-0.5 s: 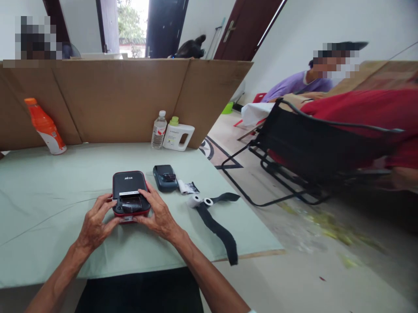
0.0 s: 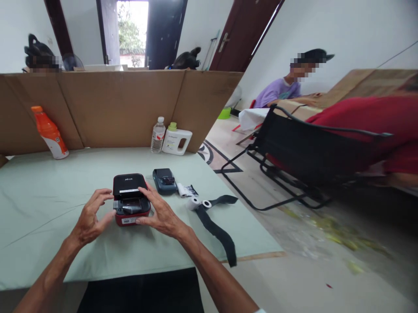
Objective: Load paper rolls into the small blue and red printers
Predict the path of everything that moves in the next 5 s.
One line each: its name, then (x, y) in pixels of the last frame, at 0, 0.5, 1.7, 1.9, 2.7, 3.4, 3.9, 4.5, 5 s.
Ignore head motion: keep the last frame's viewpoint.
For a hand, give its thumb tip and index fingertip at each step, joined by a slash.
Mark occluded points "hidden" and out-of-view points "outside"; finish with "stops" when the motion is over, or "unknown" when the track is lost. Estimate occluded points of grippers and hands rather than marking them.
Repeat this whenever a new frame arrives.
red and black printer: (131, 200) (130, 203) (130, 200) (131, 200) (129, 183) stops
white paper roll with long dark tail: (195, 203) (195, 203) (195, 203) (195, 203) (195, 203) (195, 203) (195, 203) (197, 193) (195, 192)
thin paper roll with dark tail: (131, 208) (131, 208) (127, 182) (128, 181) (182, 216) (212, 179) (211, 185) (208, 186) (204, 189)
left hand: (114, 209)/(117, 199) (114, 181)/(117, 169) (117, 188)/(121, 181) (122, 187)/(125, 180) (174, 214)/(177, 222) (209, 180)/(211, 181) (212, 189)/(217, 190) (197, 196)/(200, 192) (195, 195)/(198, 195)
right hand: (136, 222)/(138, 187) (139, 200)/(138, 172) (133, 178)/(129, 180) (131, 172)/(127, 177) (232, 218)/(232, 218) (246, 186)/(243, 187) (255, 223)/(260, 231) (253, 231)/(251, 240) (229, 206)/(226, 197)

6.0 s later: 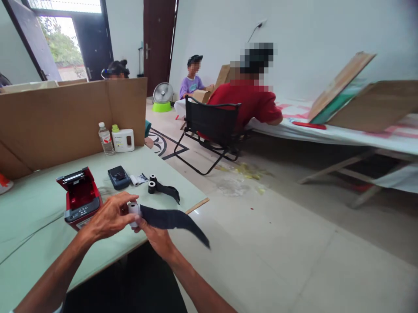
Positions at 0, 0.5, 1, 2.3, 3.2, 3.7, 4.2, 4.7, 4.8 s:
white paper roll with long dark tail: (134, 213) (108, 241) (88, 281) (73, 302) outside outside (79, 305) (85, 297) (88, 295)
left hand: (138, 217)/(141, 201) (105, 253)/(107, 228) (91, 301)/(86, 265) outside/(65, 285) outside/(67, 311) outside/(77, 303) outside/(77, 294) (72, 308)/(88, 281) (72, 307)/(90, 280)
right hand: (136, 216)/(134, 222) (107, 241)/(102, 239) (81, 287)/(76, 286) (68, 304)/(69, 293) outside/(64, 307) (71, 309)/(72, 290) (77, 300)/(73, 288) (79, 290)/(79, 282) (81, 289)/(82, 279)

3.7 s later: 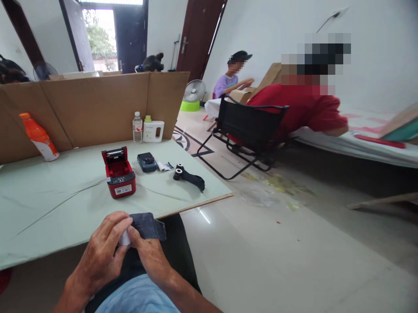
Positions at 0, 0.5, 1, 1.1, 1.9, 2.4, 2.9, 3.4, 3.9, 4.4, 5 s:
white paper roll with long dark tail: (125, 236) (126, 232) (128, 231) (129, 231) (126, 228) (129, 225) (129, 218) (129, 215) (131, 214) (132, 220) (129, 220)
left hand: (122, 236)/(135, 221) (125, 236)/(131, 219) (122, 232)/(135, 218) (120, 233)/(135, 218) (124, 233)/(128, 215) (122, 228)/(134, 216) (127, 223)/(133, 208) (127, 217)/(135, 207) (130, 222)/(130, 203) (129, 223)/(136, 210) (131, 227)/(131, 207)
right hand: (129, 226)/(122, 221) (131, 223)/(121, 222) (129, 221)/(122, 222) (129, 221)/(123, 221) (131, 221)/(123, 219) (130, 217)/(126, 215) (133, 211)/(128, 213) (131, 207)/(128, 215) (137, 206)/(127, 213) (136, 210)/(127, 220) (141, 209)/(131, 211)

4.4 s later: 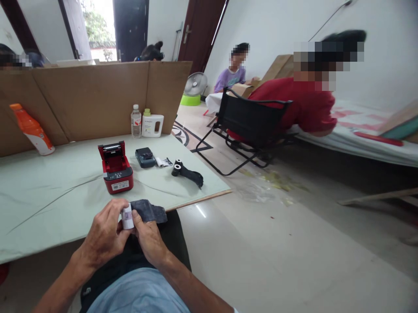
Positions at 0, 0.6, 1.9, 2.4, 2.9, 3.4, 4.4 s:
white paper roll with long dark tail: (127, 217) (124, 218) (110, 234) (110, 235) (116, 233) (121, 230) (124, 226)
left hand: (125, 221)/(131, 208) (126, 224)/(126, 204) (114, 248)/(105, 220) (116, 250)/(105, 222) (116, 239)/(120, 220) (118, 236)/(128, 217) (122, 230)/(130, 213)
right hand: (132, 207)/(122, 217) (137, 207)/(126, 208) (124, 225)/(116, 225) (120, 229)/(116, 225) (122, 226)/(118, 224) (126, 224)/(120, 221) (131, 218)/(122, 216)

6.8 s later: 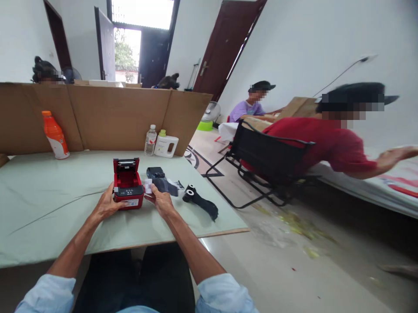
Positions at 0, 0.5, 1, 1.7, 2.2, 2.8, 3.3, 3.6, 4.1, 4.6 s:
red and black printer: (128, 188) (128, 195) stops
white paper roll with long dark tail: (149, 186) (148, 189) (130, 188) (129, 186) (129, 192) (131, 204) (130, 208) (130, 210) (130, 206) (129, 203)
left hand: (128, 202)/(123, 182) (124, 211)/(118, 189) (118, 196)/(125, 187) (124, 193)/(123, 195) (124, 191)/(128, 192) (121, 202)/(133, 201) (117, 169)/(116, 160) (119, 174)/(121, 170) (119, 203)/(123, 190) (117, 210)/(122, 191)
right hand: (149, 182)/(149, 184) (147, 188)/(146, 185) (125, 193)/(126, 191) (126, 195)/(129, 192) (131, 192)/(128, 194) (137, 200)/(129, 194) (139, 207)/(130, 205) (140, 209)/(131, 206) (138, 210)/(132, 199) (135, 213)/(137, 188)

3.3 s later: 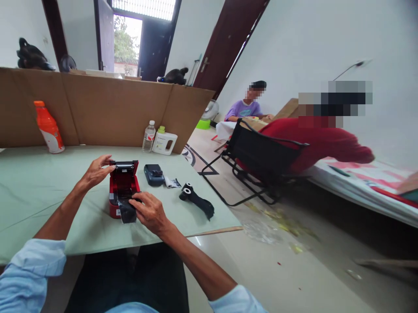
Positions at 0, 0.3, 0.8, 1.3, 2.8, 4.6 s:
red and black printer: (123, 191) (124, 194) (125, 194) (124, 194) (87, 181) (92, 178)
white paper roll with long dark tail: (127, 207) (127, 209) (126, 204) (125, 201) (86, 188) (92, 182)
left hand: (114, 166)/(113, 157) (116, 171)/(118, 167) (115, 201)/(120, 188) (113, 208)/(119, 189) (88, 194)/(77, 175) unknown
right hand: (136, 205)/(127, 203) (136, 208)/(127, 205) (134, 209)/(129, 197) (131, 211)/(134, 186) (92, 199)/(101, 177) (124, 203)/(126, 203)

